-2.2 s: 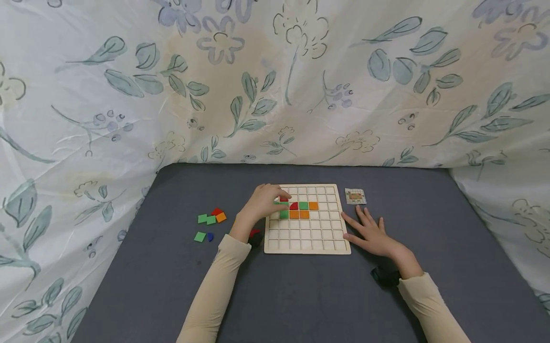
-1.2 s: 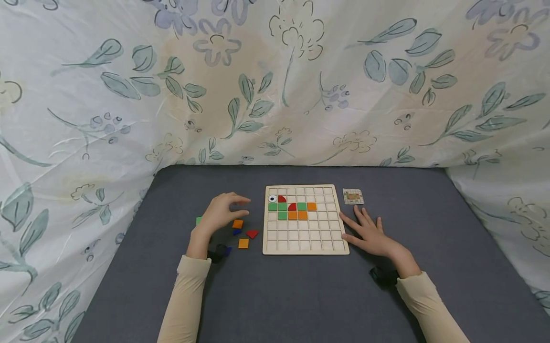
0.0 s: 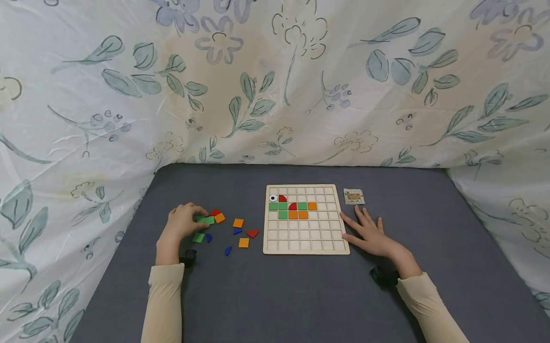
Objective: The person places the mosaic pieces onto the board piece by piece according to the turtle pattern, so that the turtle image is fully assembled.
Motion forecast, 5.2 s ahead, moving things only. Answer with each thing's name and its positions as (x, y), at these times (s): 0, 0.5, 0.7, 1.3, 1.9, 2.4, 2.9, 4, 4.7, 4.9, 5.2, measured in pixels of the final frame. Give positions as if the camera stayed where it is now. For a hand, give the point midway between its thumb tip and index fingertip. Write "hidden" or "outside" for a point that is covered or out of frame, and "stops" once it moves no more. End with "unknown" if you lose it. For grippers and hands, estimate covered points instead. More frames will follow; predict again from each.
green square tile: (210, 220) (210, 220) (209, 220) (223, 213) (255, 213) (281, 213) (300, 211) (313, 214) stops
left hand: (208, 221) (208, 223) (207, 223) (223, 217) (256, 216) (282, 215) (302, 214) (314, 217) (313, 215) (307, 213) (291, 211)

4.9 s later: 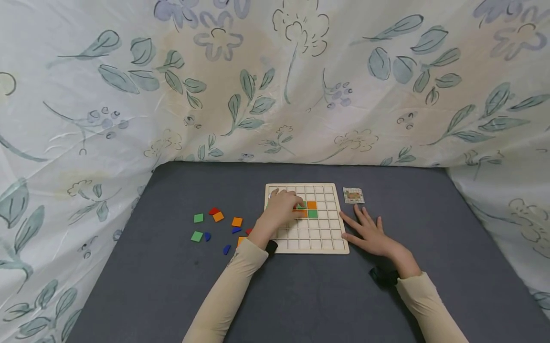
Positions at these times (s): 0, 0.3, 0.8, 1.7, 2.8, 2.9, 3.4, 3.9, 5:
red quarter-circle tile: (214, 212) (214, 212) (214, 212) (214, 212) (215, 210) (215, 210) (216, 207) (232, 205) (272, 208)
left hand: (306, 212) (291, 210) (269, 207) (225, 211) (217, 211) (217, 211) (218, 209) (232, 208) (274, 211)

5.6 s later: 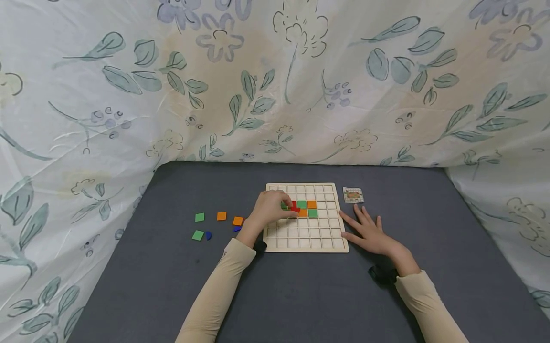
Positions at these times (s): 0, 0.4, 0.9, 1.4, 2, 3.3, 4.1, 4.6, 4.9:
red quarter-circle tile: (295, 209) (308, 205) (313, 201) (311, 203) (312, 205) (320, 204) stops
left hand: (296, 212) (310, 209) (315, 205) (314, 207) (316, 206) (323, 205) (321, 205) (310, 205) (298, 205)

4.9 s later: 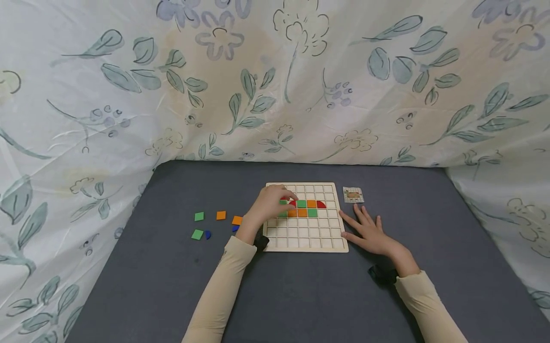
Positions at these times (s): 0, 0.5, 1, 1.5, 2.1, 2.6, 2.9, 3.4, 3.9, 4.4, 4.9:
orange square tile: (221, 215) (221, 215) hidden hidden (221, 215) (224, 214) (230, 214) (248, 216) (268, 216) (287, 213) (306, 209)
left hand: (298, 205) (272, 206) (245, 207) (230, 211) (222, 216) (225, 216) (232, 216) (249, 217) (271, 219) (289, 216) (309, 212)

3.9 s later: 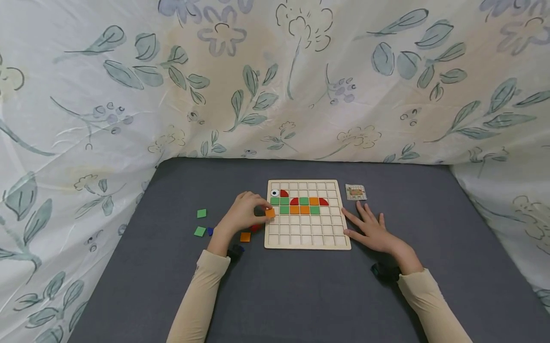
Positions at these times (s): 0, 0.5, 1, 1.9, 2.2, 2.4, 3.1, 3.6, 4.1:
orange square tile: (270, 213) (289, 210) (308, 207) (325, 210) stops
left hand: (273, 216) (292, 214) (312, 209) (329, 211) (330, 211) (330, 210) (325, 210) (312, 213) (295, 214)

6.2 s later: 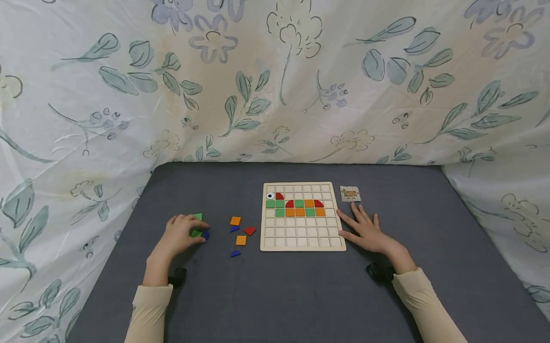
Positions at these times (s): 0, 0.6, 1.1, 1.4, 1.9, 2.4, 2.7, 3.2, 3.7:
small blue semicircle tile: (206, 235) (207, 238) (212, 236) (219, 235) (237, 227) (261, 223) (273, 222) (289, 218) (307, 214)
left hand: (207, 235) (206, 239) (210, 239) (217, 236) (237, 230) (261, 226) (273, 225) (289, 220) (306, 216)

